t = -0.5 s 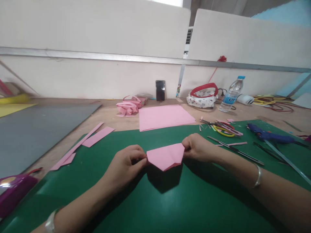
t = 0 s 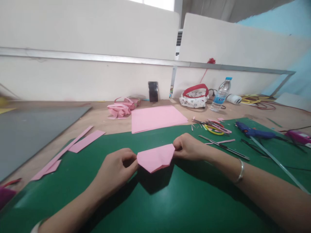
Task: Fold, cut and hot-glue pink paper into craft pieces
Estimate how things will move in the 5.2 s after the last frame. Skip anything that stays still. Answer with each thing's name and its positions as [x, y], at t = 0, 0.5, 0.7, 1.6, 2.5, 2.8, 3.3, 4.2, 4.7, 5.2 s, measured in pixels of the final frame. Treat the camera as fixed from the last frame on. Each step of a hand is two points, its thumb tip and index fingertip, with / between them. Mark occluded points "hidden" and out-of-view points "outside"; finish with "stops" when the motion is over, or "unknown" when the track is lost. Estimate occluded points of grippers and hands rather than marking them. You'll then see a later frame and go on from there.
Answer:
folded pink paper piece: [155, 158] [153, 153] [149, 154] [149, 151] [149, 157] [150, 157] [148, 161] [150, 155] [150, 155] [148, 156]
left hand: [140, 158]/[135, 168] [138, 154]/[145, 148] [135, 153]/[144, 143] [142, 150]/[142, 137] [135, 157]/[135, 130] [133, 159]/[139, 134] [140, 159]/[151, 151] [145, 167]/[149, 143] [141, 149]/[143, 144] [146, 152]/[146, 151]
right hand: [169, 158]/[179, 159] [166, 155]/[169, 147] [162, 151]/[153, 143] [169, 150]/[153, 147] [163, 147]/[164, 146] [160, 150]/[156, 141] [159, 151]/[151, 145] [162, 153]/[155, 145] [160, 148]/[155, 142] [161, 149]/[155, 147]

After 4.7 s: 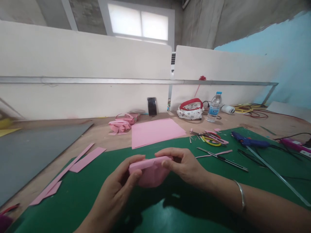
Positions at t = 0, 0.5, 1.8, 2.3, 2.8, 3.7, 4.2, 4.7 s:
folded pink paper piece: [151, 171] [149, 173] [145, 171] [135, 169] [126, 167] [124, 164] [135, 186] [139, 186]
left hand: [142, 166]/[144, 160] [147, 168]/[147, 167] [142, 158]/[144, 176] unknown
right hand: [160, 163]/[155, 157] [161, 165]/[155, 163] [161, 163]/[158, 153] [160, 167]/[154, 158] [209, 140]/[209, 136] [199, 138]/[198, 134] [137, 177]/[129, 148] [136, 168]/[129, 160]

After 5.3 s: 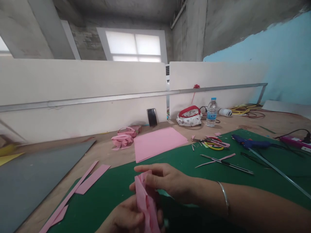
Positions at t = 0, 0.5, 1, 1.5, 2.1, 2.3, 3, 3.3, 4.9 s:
folded pink paper piece: [147, 203] [139, 192] [135, 189] [121, 184] [125, 186] [124, 188] [132, 186] [127, 208] [142, 174]
left hand: [143, 218]/[157, 210] [139, 198]/[149, 184] [138, 199]/[142, 185] [122, 182]/[128, 170] [120, 192]/[130, 175] [122, 193]/[128, 175] [132, 195]/[141, 173] [116, 169]/[129, 164] [124, 167]/[127, 171]
right hand: [141, 180]/[133, 174] [145, 228]/[131, 189] [138, 226]/[137, 196] [145, 194]/[141, 181] [149, 184]/[144, 192] [144, 188]/[139, 186] [148, 202]/[141, 193] [148, 209]/[143, 202] [160, 169]/[148, 166]

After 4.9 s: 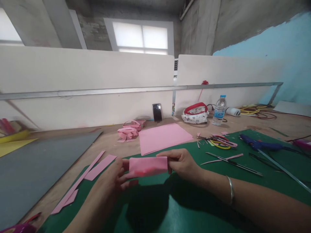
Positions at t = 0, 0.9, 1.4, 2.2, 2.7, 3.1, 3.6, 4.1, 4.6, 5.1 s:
folded pink paper piece: [148, 166] hidden hidden [149, 169] [150, 172] [151, 173] [152, 176] [153, 177] [157, 181] [160, 187]
yellow-handled scissors: [217, 142] [217, 142] [217, 142] [221, 131] [187, 171] [184, 178] [184, 180] [182, 181] [181, 184] [180, 188]
right hand: [166, 163]/[155, 159] [176, 150]/[164, 141] [222, 142]/[222, 138] [210, 130]/[205, 124] [184, 187]/[172, 168] [179, 201]/[173, 180] [177, 205]/[183, 189] [179, 204]/[178, 179] [176, 209]/[179, 181] [175, 211]/[178, 186]

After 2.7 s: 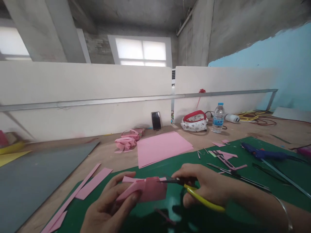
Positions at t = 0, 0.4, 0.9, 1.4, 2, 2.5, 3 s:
folded pink paper piece: [145, 190] [146, 192] [147, 195] [148, 197] [152, 201] [156, 209] [159, 211]
yellow-handled scissors: [187, 188] [183, 197] [183, 199] [182, 200] [181, 204] [180, 209] [178, 212]
right hand: [184, 207]/[171, 183] [178, 226]/[171, 199] [177, 231]/[183, 210] [179, 229]/[177, 196] outside/[179, 199] outside/[178, 205] outside/[176, 206]

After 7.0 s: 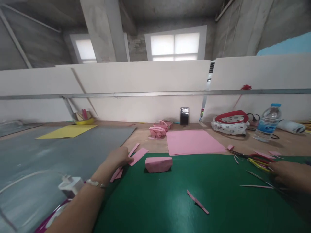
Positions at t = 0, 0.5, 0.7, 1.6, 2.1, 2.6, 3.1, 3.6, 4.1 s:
wide pink paper strip: [138, 156] [138, 156] [138, 156] [136, 158] [135, 160] [173, 156] [210, 180] [211, 174] [205, 176]
left hand: [131, 157]/[129, 153] [139, 156]/[138, 151] [139, 156]/[138, 151] [141, 156]/[138, 153] [141, 153]/[139, 150] [165, 143]/[165, 135] [200, 183]/[193, 174] [200, 175]/[198, 178] [196, 175]/[186, 184]

